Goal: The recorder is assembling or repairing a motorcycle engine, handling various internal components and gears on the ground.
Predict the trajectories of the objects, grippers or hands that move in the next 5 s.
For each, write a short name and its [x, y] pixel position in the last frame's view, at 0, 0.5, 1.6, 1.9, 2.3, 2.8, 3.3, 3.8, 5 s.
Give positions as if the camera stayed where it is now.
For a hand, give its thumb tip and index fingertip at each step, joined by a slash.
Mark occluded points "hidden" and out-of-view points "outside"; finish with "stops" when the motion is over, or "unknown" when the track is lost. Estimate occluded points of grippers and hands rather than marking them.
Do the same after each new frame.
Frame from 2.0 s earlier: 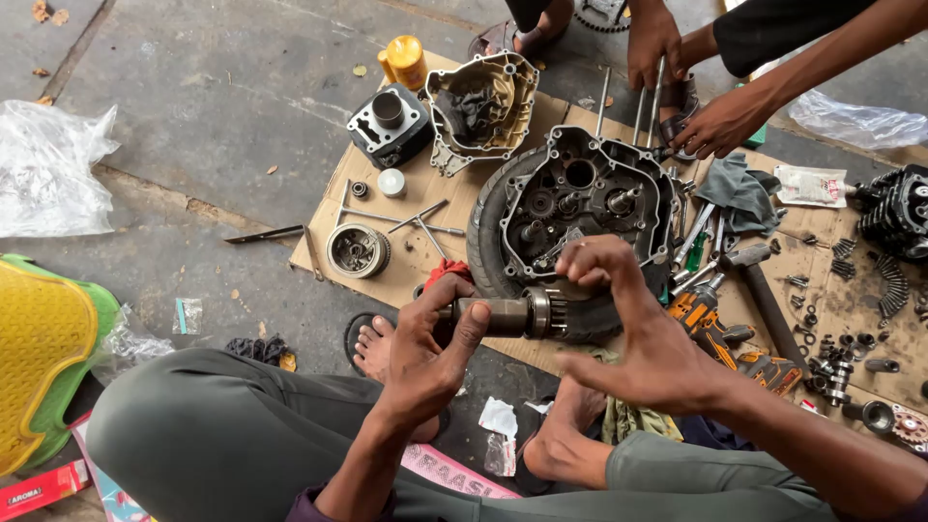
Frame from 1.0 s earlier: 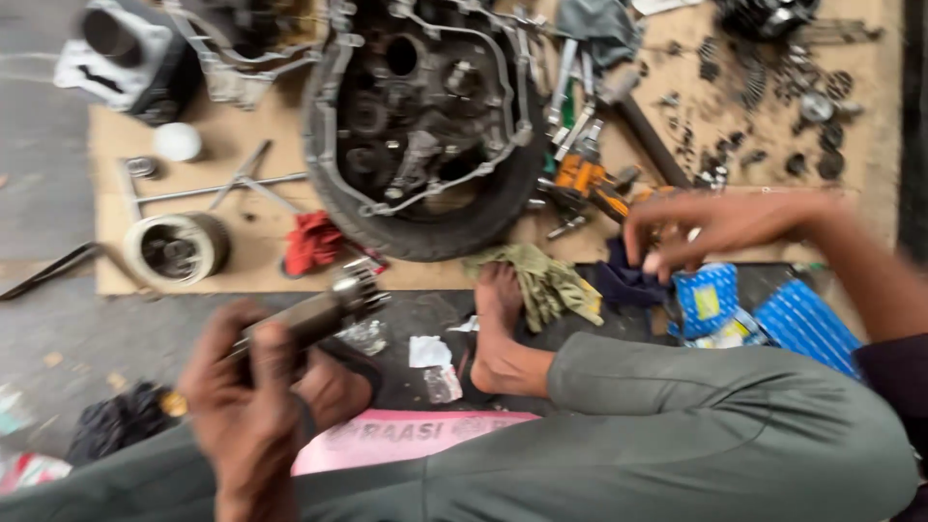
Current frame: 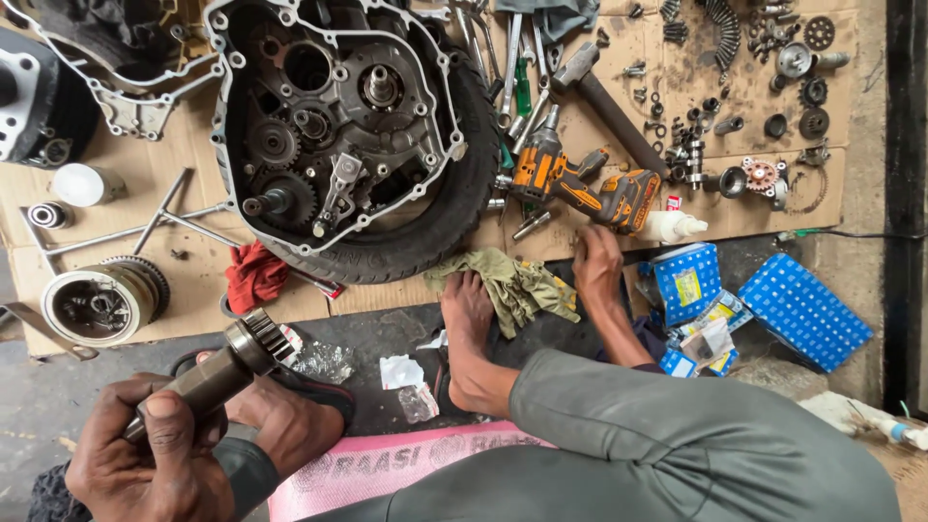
steel balancer shaft with gear: [215, 378] [177, 394] [173, 394] [178, 382] [174, 385] [180, 380] [184, 376] [199, 370] [273, 341]
long chrome socket: [531, 225] [531, 225] [531, 225] [531, 225] [531, 225] [531, 225] [531, 225] [530, 236] [653, 240]
left hand: [164, 391]/[185, 401] [131, 400]/[157, 415] [124, 404]/[153, 417] [128, 391]/[157, 411] [124, 388]/[146, 403] [127, 385]/[145, 396] [134, 380]/[148, 393] [154, 374]/[173, 391] [233, 346]/[243, 366]
right hand: [583, 239]/[584, 227] [601, 264]/[599, 257] [569, 279]/[575, 231] [605, 271]/[598, 257] [616, 264]/[619, 251] [619, 263]/[630, 257] [594, 256]/[607, 242] [528, 249]/[529, 231] [646, 241]/[649, 240]

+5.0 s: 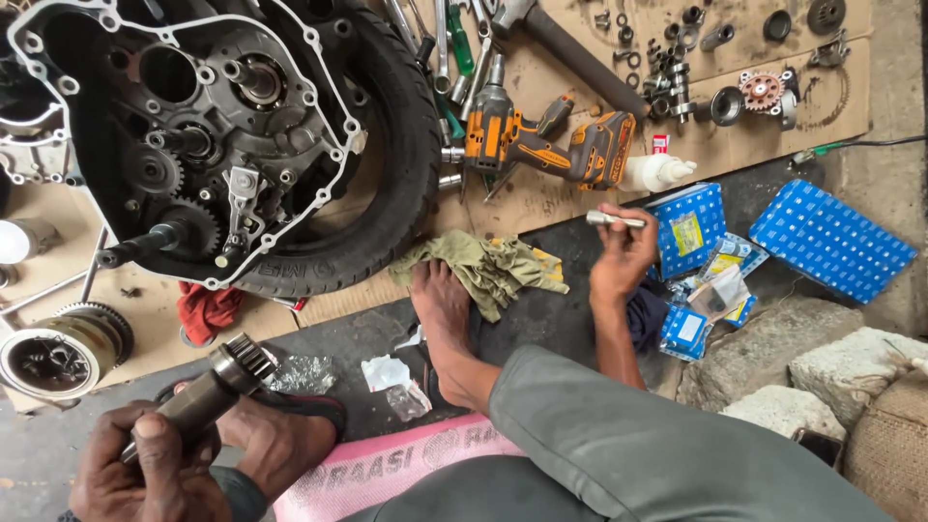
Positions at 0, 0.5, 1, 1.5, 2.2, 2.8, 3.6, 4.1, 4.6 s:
steel balancer shaft with gear: [200, 400] [197, 393] [188, 403] [181, 407] [177, 409] [182, 411] outside outside outside
long chrome socket: [615, 219] [588, 236] [643, 238] [613, 227] [633, 229] hidden hidden hidden hidden
red rag: [207, 310] [207, 310] [207, 310] [207, 310] [207, 310] [207, 310] [207, 310] [182, 345] [111, 412]
left hand: [146, 420]/[175, 430] [141, 419]/[165, 422] [133, 424]/[161, 429] [124, 425]/[154, 437] [121, 428]/[154, 438] [135, 431]/[164, 432] outside outside outside
right hand: [617, 216]/[620, 214] [599, 235]/[603, 233] [653, 233]/[650, 233] [604, 218]/[610, 222] [636, 222]/[635, 224] [511, 283]/[521, 251] [535, 316]/[493, 273] [152, 416]/[163, 410] [181, 409]/[212, 406]

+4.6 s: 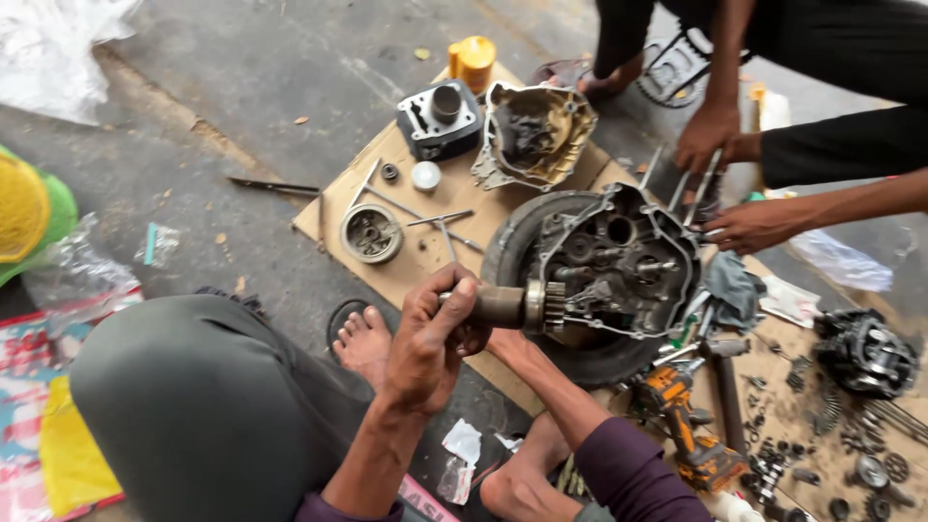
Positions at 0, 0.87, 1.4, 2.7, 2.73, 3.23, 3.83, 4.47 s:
steel balancer shaft with gear: [502, 306] [588, 352] [593, 356] [603, 369] [604, 369] [576, 332] [463, 296] [384, 324]
red rag: [480, 278] [543, 291] [543, 291] [543, 291] [543, 291] [543, 291] [466, 289] [434, 285]
left hand: [467, 281]/[478, 297] [568, 335]/[561, 340] [577, 342]/[566, 351] [596, 362]/[576, 360] [595, 361]/[575, 360] [558, 323]/[550, 331] [475, 295]/[454, 298] [382, 309]/[374, 295]
right hand: [463, 306]/[468, 320] [636, 362]/[621, 337] [652, 383]/[680, 337] [636, 402]/[628, 353] [646, 402]/[647, 348] [652, 391]/[681, 321] [456, 314]/[458, 304] [524, 389]/[509, 358]

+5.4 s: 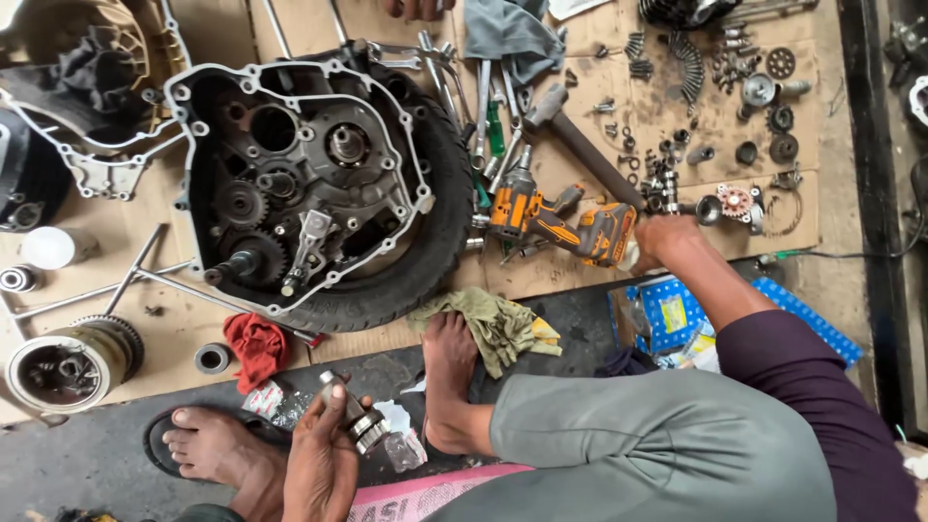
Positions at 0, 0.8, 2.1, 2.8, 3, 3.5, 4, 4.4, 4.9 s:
steel balancer shaft with gear: [352, 413] [242, 499] outside outside outside outside outside outside outside
white plastic oil bottle: [638, 249] [509, 164] [260, 364] [245, 360] [258, 339] [278, 397] [174, 366] [88, 341] outside
left hand: [335, 391]/[346, 387] outside/[191, 456] outside outside outside outside outside outside outside
right hand: [635, 274]/[651, 246] [553, 115]/[506, 135] [270, 497]/[267, 343] [228, 506]/[237, 340] [236, 472]/[249, 329] [233, 413]/[273, 416] [97, 285]/[85, 261] [103, 267]/[100, 250] outside

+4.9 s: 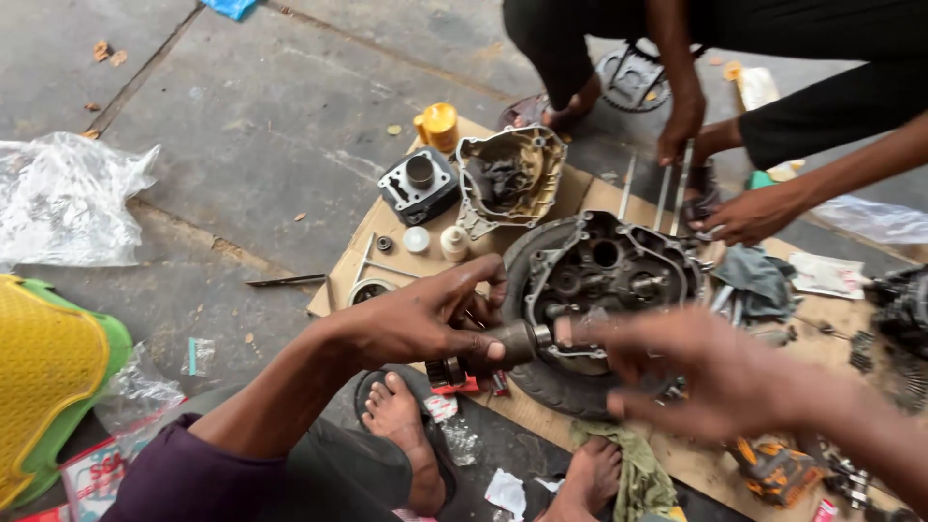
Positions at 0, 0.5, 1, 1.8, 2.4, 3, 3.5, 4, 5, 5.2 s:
steel balancer shaft with gear: [496, 347] [559, 396] [603, 371] [600, 368] [587, 358] [483, 309] [466, 316] [443, 325] [550, 325] [577, 320]
left hand: [503, 356]/[507, 295] [556, 419]/[582, 334] [567, 412]/[599, 388] [579, 417]/[583, 397] [558, 390]/[565, 360] [496, 281]/[473, 267] [457, 295]/[443, 292] [426, 306]/[419, 309] [535, 320]/[527, 304] [558, 312]/[543, 300]
right hand: [612, 393]/[556, 327] [651, 479]/[593, 371] [650, 469]/[618, 346] [690, 489]/[627, 350] [658, 460]/[631, 336] [557, 473]/[523, 405] [453, 365]/[450, 357] [454, 385]/[465, 354] [575, 384]/[597, 344] [596, 358]/[619, 308]

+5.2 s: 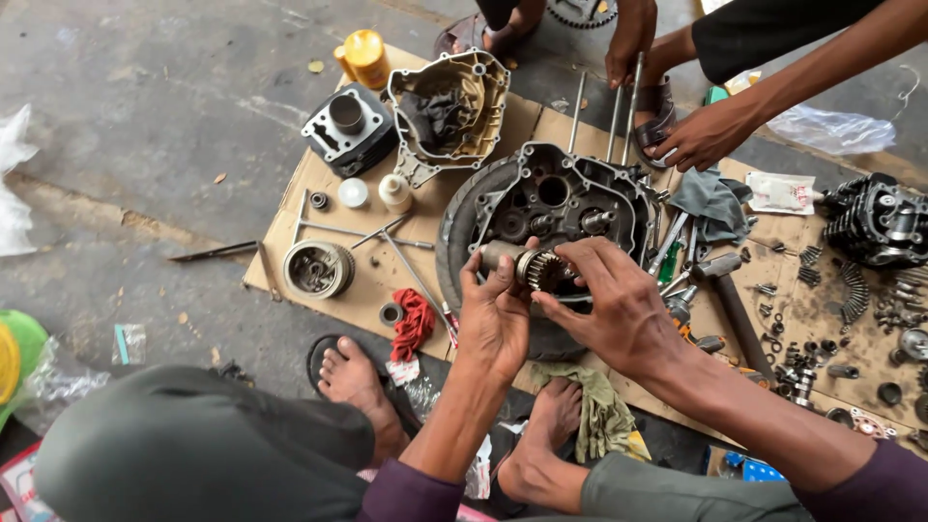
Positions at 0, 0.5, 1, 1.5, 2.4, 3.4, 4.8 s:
steel balancer shaft with gear: [519, 264] [622, 118] [592, 190] [564, 199] [549, 210] hidden hidden
left hand: [500, 257]/[486, 243] [580, 126]/[578, 114] [528, 165]/[528, 146] [533, 201]/[538, 175] [540, 226]/[541, 183] [544, 212]/[542, 190] [518, 214]/[543, 165]
right hand: [539, 304]/[560, 249] [630, 151]/[666, 95] [608, 218]/[619, 176] [569, 223]/[576, 186] [576, 220]/[560, 191] [604, 192]/[608, 179] [563, 216]/[565, 192]

